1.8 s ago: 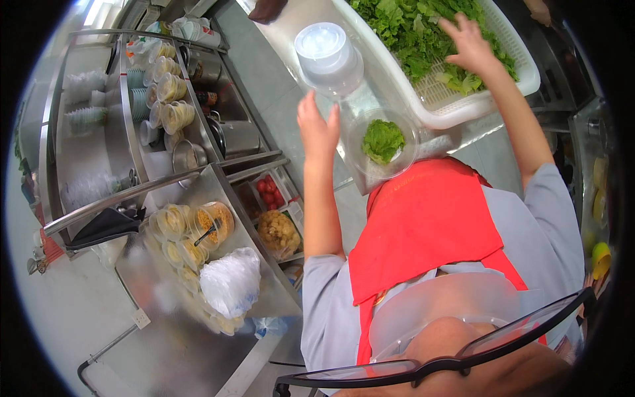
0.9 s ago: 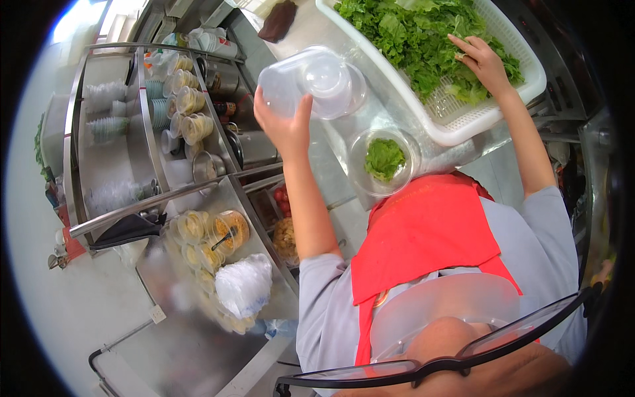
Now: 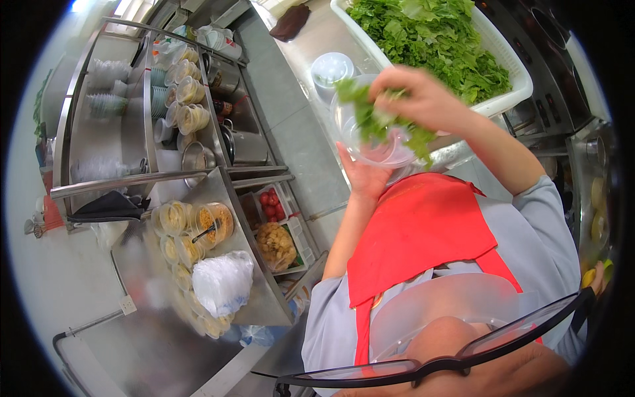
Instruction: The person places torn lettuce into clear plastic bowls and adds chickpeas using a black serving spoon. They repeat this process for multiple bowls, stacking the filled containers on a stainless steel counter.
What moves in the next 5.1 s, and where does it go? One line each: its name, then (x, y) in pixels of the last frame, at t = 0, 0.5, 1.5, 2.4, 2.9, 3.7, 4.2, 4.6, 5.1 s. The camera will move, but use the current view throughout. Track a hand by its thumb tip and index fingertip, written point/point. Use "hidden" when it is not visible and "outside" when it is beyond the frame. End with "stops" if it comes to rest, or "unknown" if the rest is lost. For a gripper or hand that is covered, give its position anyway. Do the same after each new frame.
clear plastic bowl: (375, 124) (360, 129) (338, 126) (266, 185) (265, 186) (267, 179) (305, 160) (387, 64) (375, 138)
handful of torn lettuce: (379, 114) (344, 141) (318, 143) (373, 153) (370, 146) (376, 150) (386, 144) stops
left hand: (335, 142)/(369, 123) (327, 153)/(349, 127) (308, 181)/(321, 138) (265, 226)/(276, 183) (266, 229)/(278, 184) (266, 225)/(281, 176) (294, 204)/(309, 151) (357, 161)/(344, 153) (326, 154)/(310, 139)
right hand: (389, 109)/(380, 99) (386, 181)/(386, 177) (376, 153)/(368, 149) (385, 142)/(379, 139) (386, 155)/(382, 152) (390, 144)/(382, 138) (374, 118)/(373, 116) (417, 54)/(407, 48) (392, 105)/(382, 92)

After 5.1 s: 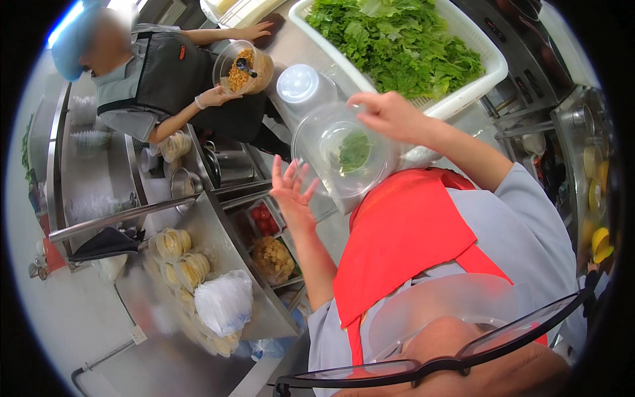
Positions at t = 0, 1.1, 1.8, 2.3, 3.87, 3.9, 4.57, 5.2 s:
clear plastic bowl: (344, 151) (278, 170) (348, 162) (352, 155) (348, 153) (348, 155) stops
handful of torn lettuce: hidden hidden (405, 68) (350, 163) (349, 158) (349, 159) (355, 156) (355, 156)
left hand: (299, 173)/(283, 158) (285, 198)/(277, 180) (323, 179)/(308, 165) (329, 172)/(314, 158) (330, 167)/(311, 157) (330, 167)/(311, 158) (291, 76)/(245, 69) (266, 74)/(243, 87)
right hand: (357, 115)/(346, 102) (379, 134)/(366, 125) (415, 71)/(403, 62) (370, 148)/(347, 143) (360, 158)/(350, 158) (363, 160)/(352, 160) (423, 55)/(418, 46) (416, 67)/(410, 58)

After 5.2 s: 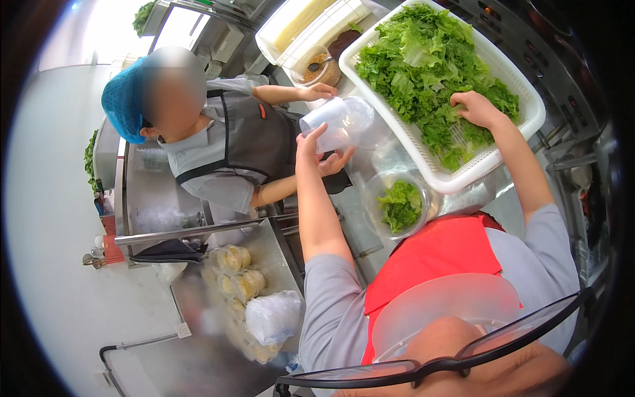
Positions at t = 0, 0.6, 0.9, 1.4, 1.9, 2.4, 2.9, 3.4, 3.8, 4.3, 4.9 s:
clear plastic bowl: (338, 122) (320, 138) (336, 169) (344, 186) (373, 185) (391, 201) stops
clear plastic bowl: (335, 123) (315, 143) (330, 178) (337, 199) (305, 239) (299, 256) (301, 249) (304, 241) (300, 244) (301, 252) (302, 242)
clear plastic bowl: (332, 124) (313, 147) (330, 179) (338, 198) (305, 244) (300, 259) (303, 252) (305, 244) (301, 248) (301, 255) (301, 246)
handful of torn lettuce: hidden hidden hidden hidden hidden (429, 65) (455, 91) (452, 82) (404, 135) (388, 198) (393, 208)
left hand: (323, 124)/(303, 132) (318, 166)/(289, 164) (338, 202)/(309, 183) (346, 230)/(318, 203) (303, 276)/(306, 243) (303, 297)/(314, 249) (303, 292)/(314, 242) (303, 285)/(315, 236) (300, 289)/(313, 240) (300, 296)/(312, 246) (299, 287)/(311, 237)
right hand: (460, 114)/(454, 105) (394, 123)/(391, 115) (352, 171)/(354, 179) (358, 197)/(363, 199) (404, 224)/(401, 223) (432, 83)/(412, 56) (456, 103)/(458, 94) (452, 88)/(452, 80) (401, 155)/(397, 141) (379, 200)/(377, 185) (373, 202)/(367, 199)

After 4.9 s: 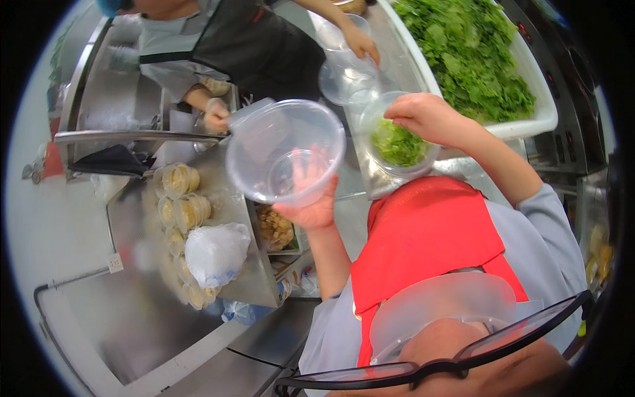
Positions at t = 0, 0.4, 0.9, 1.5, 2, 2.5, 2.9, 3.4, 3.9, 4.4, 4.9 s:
clear plastic bowl: (286, 153) (335, 109) (415, 72) (424, 130) stops
clear plastic bowl: (287, 156) (333, 113) (271, 148) (311, 135) (300, 150) (270, 141) (269, 137) (328, 126) (329, 143) (326, 140) (356, 115)
handful of torn lettuce: hidden hidden hidden hidden (488, 53) (467, 50) (430, 135) stops
pale green lettuce leaf: hidden hidden hidden hidden hidden hidden hidden (451, 92) (444, 73) (421, 117) (434, 44)
left hand: (275, 208)/(297, 151) (322, 150)/(309, 122) (259, 194)/(268, 160) (305, 189)/(330, 142) (303, 208)/(317, 156) (267, 196)/(286, 142) (259, 188)/(286, 133) (301, 162)/(356, 127) (301, 178)/(358, 135) (300, 182)/(355, 136) (329, 162)/(350, 112)
right hand: (396, 119)/(388, 115) (381, 109)/(374, 113) (443, 132)/(438, 125) (472, 98)/(458, 75) (481, 49)/(483, 43) (441, 65)/(436, 53) (446, 82)/(446, 70) (452, 87)/(452, 75) (478, 68)/(470, 64) (436, 106)/(436, 100) (448, 81)/(440, 69)

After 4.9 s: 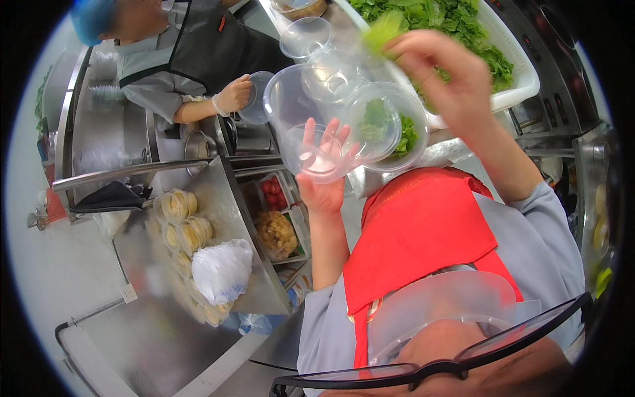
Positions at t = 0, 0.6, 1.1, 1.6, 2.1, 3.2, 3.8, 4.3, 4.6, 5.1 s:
clear plastic bowl: (327, 119) (382, 138) (375, 144) (384, 140) (379, 138) (381, 135) (380, 134) (380, 134) (380, 134) hidden
clear plastic bowl: (332, 74) (332, 74) (332, 74) (332, 74) (332, 74) (332, 74) (332, 74) (332, 75) (296, 73) (368, 132)
pale green lettuce leaf: (383, 33) (393, 143) (376, 140) hidden hidden hidden hidden hidden hidden hidden
handful of torn lettuce: hidden hidden (441, 73) (384, 107) (373, 128) (375, 140) (383, 131) stops
handful of torn lettuce: hidden hidden hidden hidden hidden hidden hidden hidden (421, 73) (437, 70)
left hand: (292, 177)/(314, 120) (343, 135)/(327, 117) (340, 151)/(329, 138) (344, 134)/(337, 127) (342, 132)/(337, 130) (346, 135)/(336, 128) (310, 94)/(302, 101) (318, 95)/(309, 95) (279, 97)/(272, 99) (324, 143)/(320, 135)
right hand: (395, 71)/(384, 61) (421, 177)/(410, 162) (446, 72)/(434, 64) (422, 120)/(395, 101) (384, 155)/(378, 155) (389, 132)/(381, 132) (451, 82)/(439, 76) (436, 63)/(430, 48) (425, 86)/(404, 66) (456, 72)/(438, 62)

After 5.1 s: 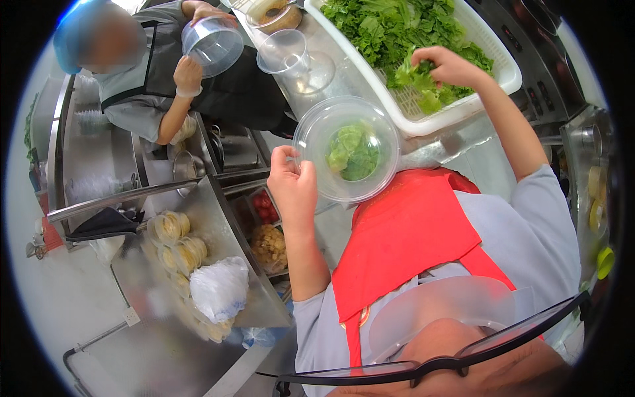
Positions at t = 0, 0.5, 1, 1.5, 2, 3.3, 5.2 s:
clear plastic bowl: (346, 149) (361, 148) (361, 148) (362, 147) (360, 144) (361, 146) hidden
clear plastic bowl: hidden hidden (311, 94) (311, 94) (311, 94) (246, 112) (365, 146)
handful of torn lettuce: (415, 75) (360, 154) (360, 151) (360, 151) (360, 151) (360, 151) hidden
small lettuce piece: hidden hidden (422, 76) (372, 131) (372, 131) (372, 131) hidden
handful of torn lettuce: hidden hidden hidden hidden hidden (456, 82) (366, 145)
left hand: (304, 164)/(299, 156) (320, 160)/(314, 148) (318, 159)/(313, 146) (320, 158)/(313, 147) (320, 151)/(313, 143) (238, 147)/(232, 139) (290, 101)/(294, 104)
right hand: (434, 76)/(416, 67) (386, 131)/(375, 125) (428, 71)/(420, 68) (407, 87)/(393, 79) (438, 65)/(440, 63) (469, 75)/(458, 64) (434, 106)/(420, 84)

